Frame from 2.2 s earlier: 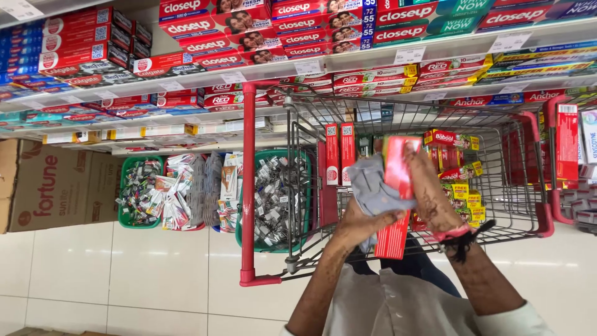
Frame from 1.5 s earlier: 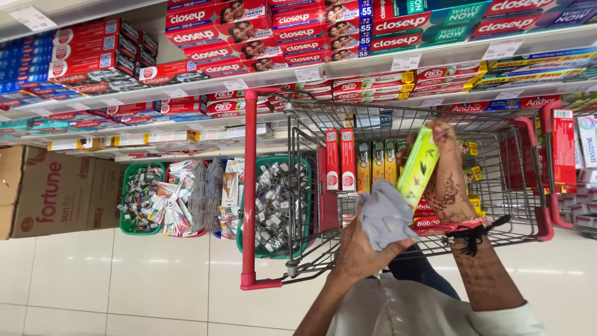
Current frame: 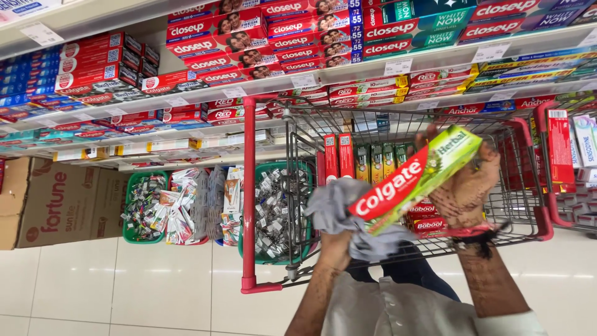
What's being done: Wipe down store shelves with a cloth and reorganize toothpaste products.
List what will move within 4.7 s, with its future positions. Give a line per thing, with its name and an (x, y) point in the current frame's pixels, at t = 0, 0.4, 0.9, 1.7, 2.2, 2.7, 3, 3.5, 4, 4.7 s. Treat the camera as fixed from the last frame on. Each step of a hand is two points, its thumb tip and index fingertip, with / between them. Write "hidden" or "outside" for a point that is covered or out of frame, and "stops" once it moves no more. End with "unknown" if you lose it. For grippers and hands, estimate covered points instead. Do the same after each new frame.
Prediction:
grey cloth: (347, 215) (326, 197) (384, 169) (269, 182) (338, 173) (329, 159) stops
Colgate Herbal toothpaste box: (415, 179) (405, 181) (392, 207) (405, 184) (413, 182) (381, 144) (309, 76) outside outside outside
left hand: (359, 225)/(344, 195) (333, 205)/(330, 189) (403, 191)/(390, 174) (303, 194)/(264, 193) (342, 179)/(330, 171) (327, 165)/(321, 147) (236, 113)/(208, 85) outside outside outside
right hand: (485, 145)/(449, 131) (446, 161)/(457, 142) (417, 174)/(415, 157) (438, 158)/(440, 142) (448, 155)/(449, 145) (418, 125)/(429, 102) (341, 64)/(355, 8) outside outside outside

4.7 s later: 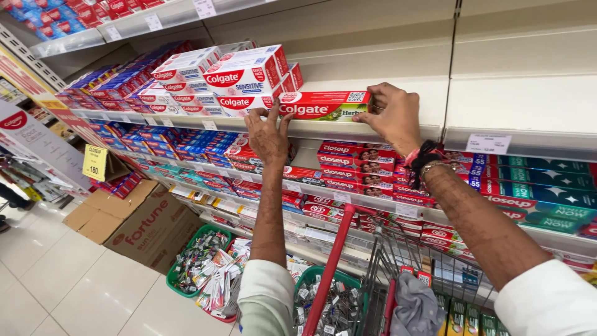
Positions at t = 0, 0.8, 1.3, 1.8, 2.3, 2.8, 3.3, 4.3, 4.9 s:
grey cloth: (416, 306) (419, 297) (412, 316) outside (423, 330) (416, 299) (398, 299) (437, 288) (433, 327)
Colgate Herbal toothpaste box: (438, 316) (438, 316) (438, 316) (452, 274) (484, 282) outside outside outside outside
left hand: (292, 115)/(276, 100) (429, 319)/(421, 307) (415, 333)/(406, 327) outside outside/(404, 322) (425, 298)/(404, 276) (426, 314)/(401, 288) (436, 294)/(427, 275) (430, 329)/(430, 319)
right hand: (356, 115)/(368, 90) (454, 293)/(451, 283) (433, 311)/(430, 312) (404, 321)/(416, 332) outside outside outside outside outside

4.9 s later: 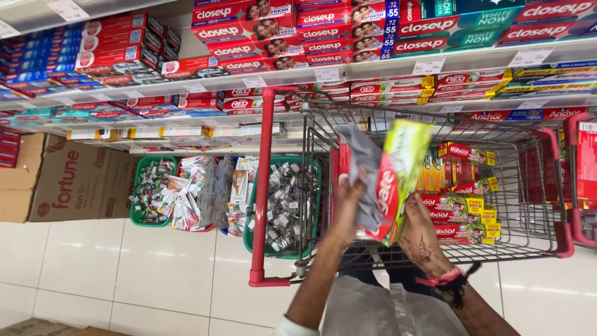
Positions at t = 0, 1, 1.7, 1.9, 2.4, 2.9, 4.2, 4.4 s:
grey cloth: (364, 173) (320, 168) (348, 178) stops
Colgate Herbal toothpaste box: (396, 182) (404, 156) (403, 105) (355, 68) outside outside outside outside
left hand: (361, 176)/(364, 167) (329, 170)/(314, 159) (331, 140)/(327, 131) (257, 101)/(246, 72) outside outside outside outside
right hand: (415, 197)/(395, 188) (436, 151)/(450, 116) (445, 110)/(472, 76) (409, 70)/(448, 24) outside outside outside outside

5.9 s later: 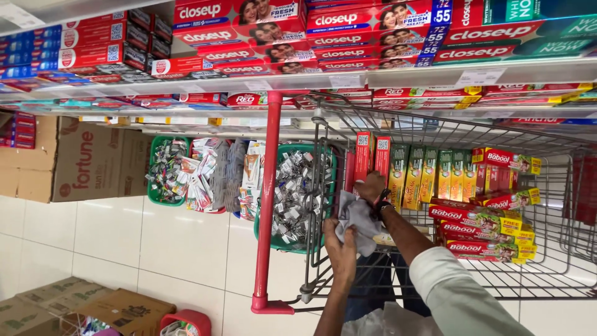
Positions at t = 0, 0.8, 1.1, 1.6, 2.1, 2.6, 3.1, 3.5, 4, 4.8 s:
grey cloth: (358, 222) (354, 218) (362, 214) (386, 184) (355, 177) (375, 190) (371, 195) (413, 236) (450, 212) (376, 247)
Colgate Herbal toothpaste box: (363, 159) (364, 164) (371, 167) (407, 203) (408, 236) (417, 231) (408, 198) (447, 178) (466, 208) (459, 232)
left hand: (350, 230)/(344, 226) (348, 223)/(340, 215) (355, 216)/(345, 211) (402, 171)/(367, 157) (389, 187)/(387, 178) (399, 191)/(421, 187) (402, 192)/(416, 197) (429, 226)/(426, 223) (492, 240)/(472, 194) (362, 219)/(377, 219)
right hand: (354, 184)/(375, 178) (353, 190)/(368, 193) (375, 195)/(380, 188) (404, 246)/(416, 219) (416, 266)/(399, 243) (452, 256)/(403, 253) (432, 217)/(428, 203) (468, 202)/(433, 185) (476, 210)/(444, 187) (552, 229)/(505, 199)

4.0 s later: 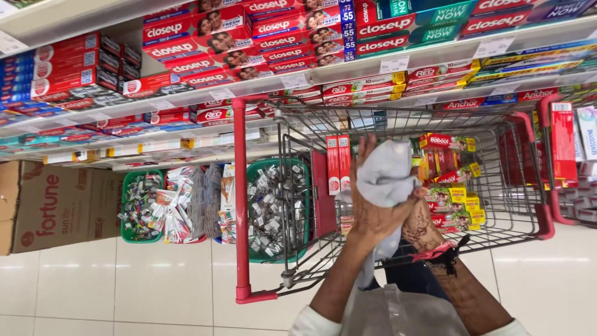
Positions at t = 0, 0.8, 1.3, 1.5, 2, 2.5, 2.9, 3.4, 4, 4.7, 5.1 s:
grey cloth: (385, 177) (338, 226) (344, 213) (354, 209) (370, 201) (341, 188) (351, 187) stops
Colgate Herbal toothpaste box: (410, 182) (399, 196) (401, 204) (405, 204) (415, 198) (414, 184) (379, 134) outside outside outside outside
left hand: (421, 195)/(398, 159) (323, 203)/(337, 203) (320, 191)/(342, 182) (334, 186)/(362, 180) (401, 215)/(390, 205) (347, 190)/(345, 185) (324, 157)/(317, 141) outside outside outside outside
right hand: (416, 181)/(391, 168) (462, 178)/(429, 162) (434, 180)/(434, 157) (434, 180)/(433, 159) (435, 179)/(439, 165) (454, 164)/(462, 147) (424, 126)/(438, 97) outside outside outside outside

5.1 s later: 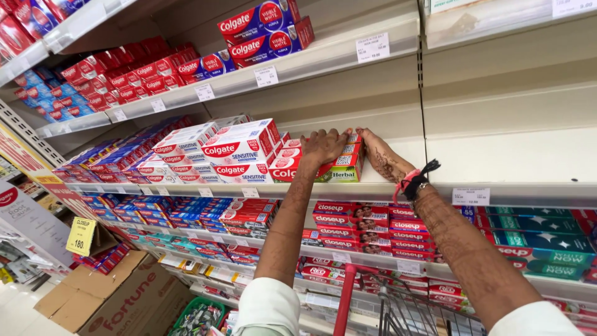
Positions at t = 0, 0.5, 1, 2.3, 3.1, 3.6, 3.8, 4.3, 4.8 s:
Colgate Herbal toothpaste box: outside outside outside outside (481, 331) outside outside outside (562, 332)
left hand: (345, 133)/(335, 136) (408, 253)/(398, 238) outside outside outside outside outside outside outside
right hand: (363, 128)/(353, 133) (456, 255)/(448, 244) outside outside outside outside outside outside outside

